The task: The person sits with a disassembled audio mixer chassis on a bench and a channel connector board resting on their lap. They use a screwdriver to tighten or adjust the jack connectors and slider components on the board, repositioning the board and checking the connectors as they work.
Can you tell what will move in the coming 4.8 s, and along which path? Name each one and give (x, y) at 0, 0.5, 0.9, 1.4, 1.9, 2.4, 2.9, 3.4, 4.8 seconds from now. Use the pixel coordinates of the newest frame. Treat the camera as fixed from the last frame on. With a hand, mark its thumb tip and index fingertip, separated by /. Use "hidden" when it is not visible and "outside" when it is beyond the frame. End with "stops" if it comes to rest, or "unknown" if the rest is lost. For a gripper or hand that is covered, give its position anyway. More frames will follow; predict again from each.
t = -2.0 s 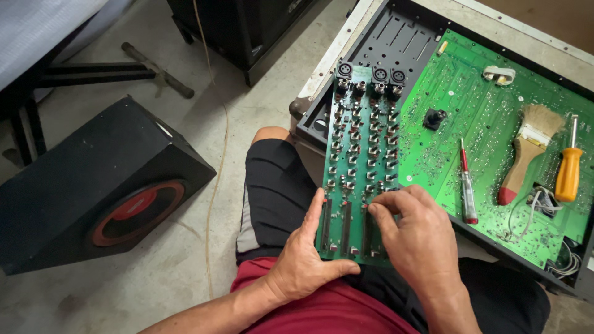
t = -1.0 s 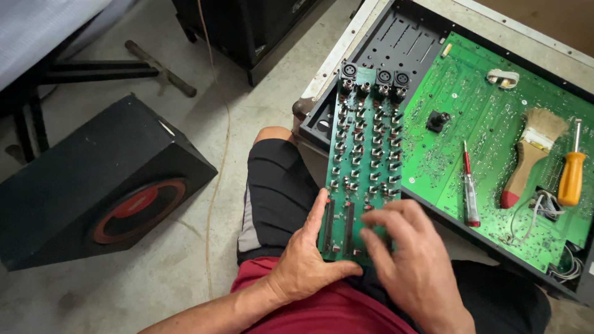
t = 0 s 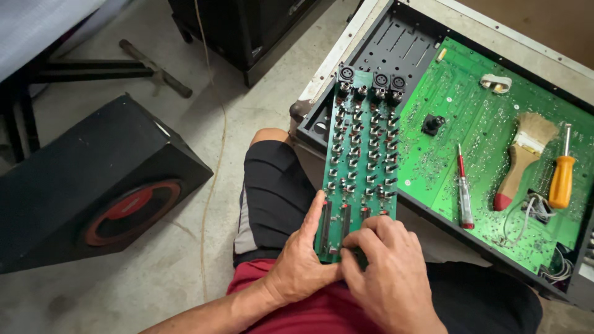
left hand: (351, 266)/(316, 191) (352, 264)/(316, 190) (355, 266)/(318, 190) (356, 258)/(320, 186) (359, 258)/(320, 187) (359, 259)/(320, 189) (362, 261)/(322, 188) (363, 263)/(323, 187) (363, 257)/(324, 187)
right hand: (344, 255)/(349, 245) (343, 245)/(351, 236) (371, 290)/(350, 257) (360, 291)/(351, 250) (361, 288)/(353, 245) (359, 271)/(352, 227) (375, 240)/(362, 203) (379, 230)/(359, 201) (363, 252)/(357, 209)

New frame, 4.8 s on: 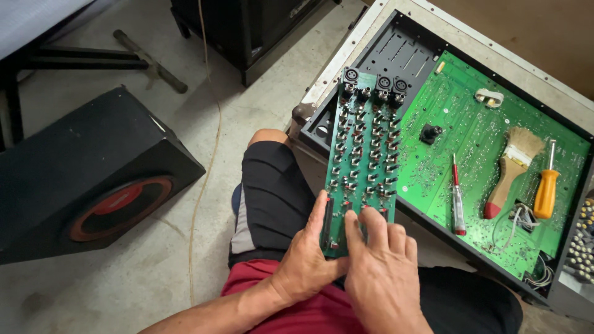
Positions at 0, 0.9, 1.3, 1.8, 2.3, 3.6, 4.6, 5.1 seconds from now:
left hand: (356, 261)/(320, 190) (357, 262)/(322, 192) (361, 268)/(322, 192) (354, 262)/(323, 192) (358, 264)/(322, 191) (313, 197)/(327, 218) (322, 200)/(327, 214) (320, 218)/(329, 212)
right hand: (356, 255)/(352, 213) (334, 225)/(350, 207) (350, 206)/(350, 196) (334, 255)/(334, 245) (340, 207)/(345, 199) (375, 236)/(388, 216) (361, 206)/(379, 209) (359, 217)/(370, 206)

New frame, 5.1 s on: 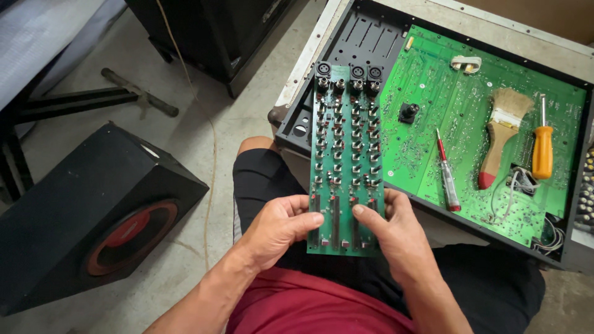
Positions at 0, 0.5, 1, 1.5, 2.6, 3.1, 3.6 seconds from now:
left hand: (319, 215)/(328, 207) (319, 237)/(328, 205) (317, 233)/(331, 204) (320, 240)/(332, 209) (321, 192)/(309, 224) (315, 192)/(317, 217) (321, 187)/(333, 198)
right hand: (359, 208)/(371, 193) (353, 235)/(372, 189) (364, 232)/(367, 194) (358, 239)/(368, 203) (362, 197)/(379, 218) (389, 195)/(370, 208) (381, 194)/(366, 203)

